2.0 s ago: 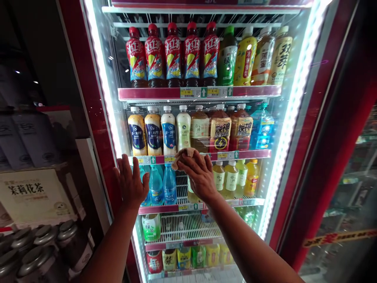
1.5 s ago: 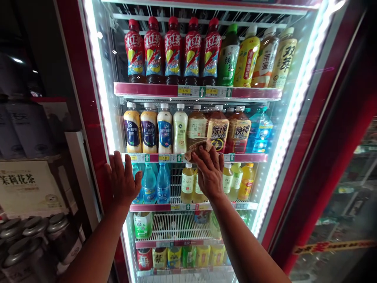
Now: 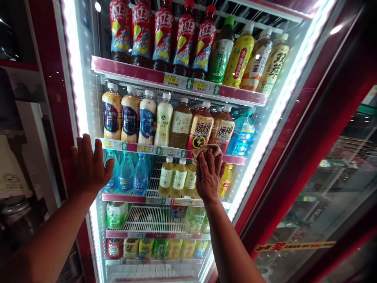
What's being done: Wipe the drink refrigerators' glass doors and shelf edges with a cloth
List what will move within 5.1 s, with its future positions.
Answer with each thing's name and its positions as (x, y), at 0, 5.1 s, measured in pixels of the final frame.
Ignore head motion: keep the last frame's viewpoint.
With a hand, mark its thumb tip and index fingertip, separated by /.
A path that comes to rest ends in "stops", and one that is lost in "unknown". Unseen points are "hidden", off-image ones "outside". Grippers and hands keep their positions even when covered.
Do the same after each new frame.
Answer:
beige wiping cloth: (207, 152) (212, 167)
right hand: (200, 165)/(202, 151) (208, 181)/(204, 168)

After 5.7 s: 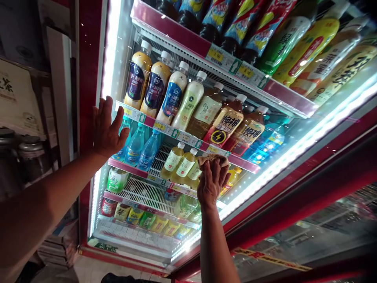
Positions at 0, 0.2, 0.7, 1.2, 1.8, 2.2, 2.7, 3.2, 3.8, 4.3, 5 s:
beige wiping cloth: (213, 160) (229, 150) (215, 155) (200, 157) (186, 152) (188, 141) (185, 132) (179, 123) (166, 119) (158, 113) (137, 122)
left hand: (131, 131)/(123, 108) (130, 131)/(123, 109) (129, 131)/(127, 113) (129, 131)/(130, 116) (128, 133)/(129, 122) (128, 134)/(130, 123) (127, 134)/(130, 124) (126, 135)/(127, 122) (126, 136)/(128, 125) (123, 142)/(122, 128) (120, 159)/(114, 139)
right hand: (203, 173)/(203, 161) (215, 163)/(221, 150) (203, 168)/(206, 155) (191, 170)/(191, 158) (179, 165)/(177, 153) (177, 155)/(178, 141) (173, 146)/(175, 131) (168, 140)/(168, 125) (158, 137)/(157, 119) (150, 132)/(147, 113) (133, 138)/(126, 122)

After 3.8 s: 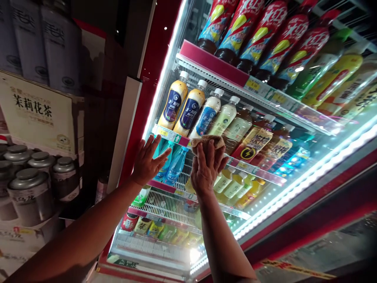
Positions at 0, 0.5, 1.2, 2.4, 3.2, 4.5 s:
beige wiping cloth: (207, 142) (200, 137) (177, 144) (167, 131) (153, 148) (206, 158)
left hand: (166, 158)/(174, 149) (162, 163)/(168, 152) (156, 178)/(156, 161) (151, 184)/(151, 169) unknown
right hand: (197, 158)/(200, 143) (191, 154)/(191, 138) (173, 160)/(168, 146) (164, 149)/(156, 132) (151, 164)/(143, 151) (200, 171)/(199, 159)

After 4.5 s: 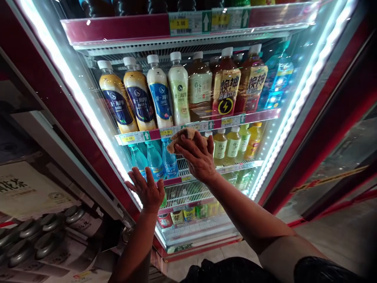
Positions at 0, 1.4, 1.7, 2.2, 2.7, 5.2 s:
beige wiping cloth: (182, 139) (215, 145) (233, 130) (247, 129) (259, 128) (270, 144)
left hand: (161, 179)/(147, 168) (162, 179)/(142, 167) (161, 179)/(141, 168) (162, 179)/(140, 168) (162, 179)/(140, 169) (140, 190)/(138, 175)
right hand: (185, 154)/(173, 146) (217, 159)/(209, 153) (229, 148)/(226, 136) (241, 146)/(240, 135) (252, 145)/(251, 133) (260, 158)/(267, 148)

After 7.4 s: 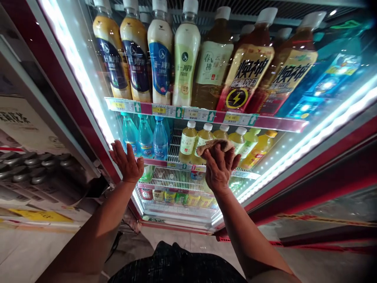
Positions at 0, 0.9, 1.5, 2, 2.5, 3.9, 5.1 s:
beige wiping cloth: (214, 147) (191, 143) (169, 144) (151, 143) (136, 143) (124, 146) (154, 151)
left hand: (144, 159)/(129, 142) (143, 161)/(134, 146) (142, 165)/(139, 154) (139, 168)/(133, 157) (134, 173)/(128, 161) (134, 182)/(128, 168) (143, 171)/(131, 158)
right hand: (210, 160)/(206, 150) (189, 159)/(181, 148) (173, 156)/(160, 146) (156, 156)/(142, 146) (142, 155)/(127, 146) (124, 163)/(112, 155) (156, 165)/(146, 158)

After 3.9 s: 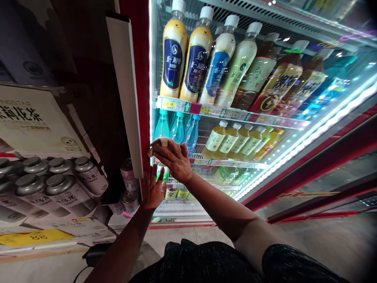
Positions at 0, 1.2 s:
beige wiping cloth: (163, 145) (195, 148)
left hand: (165, 182)/(163, 167) (180, 169)/(178, 156)
right hand: (163, 162)/(153, 155) (197, 162)/(189, 155)

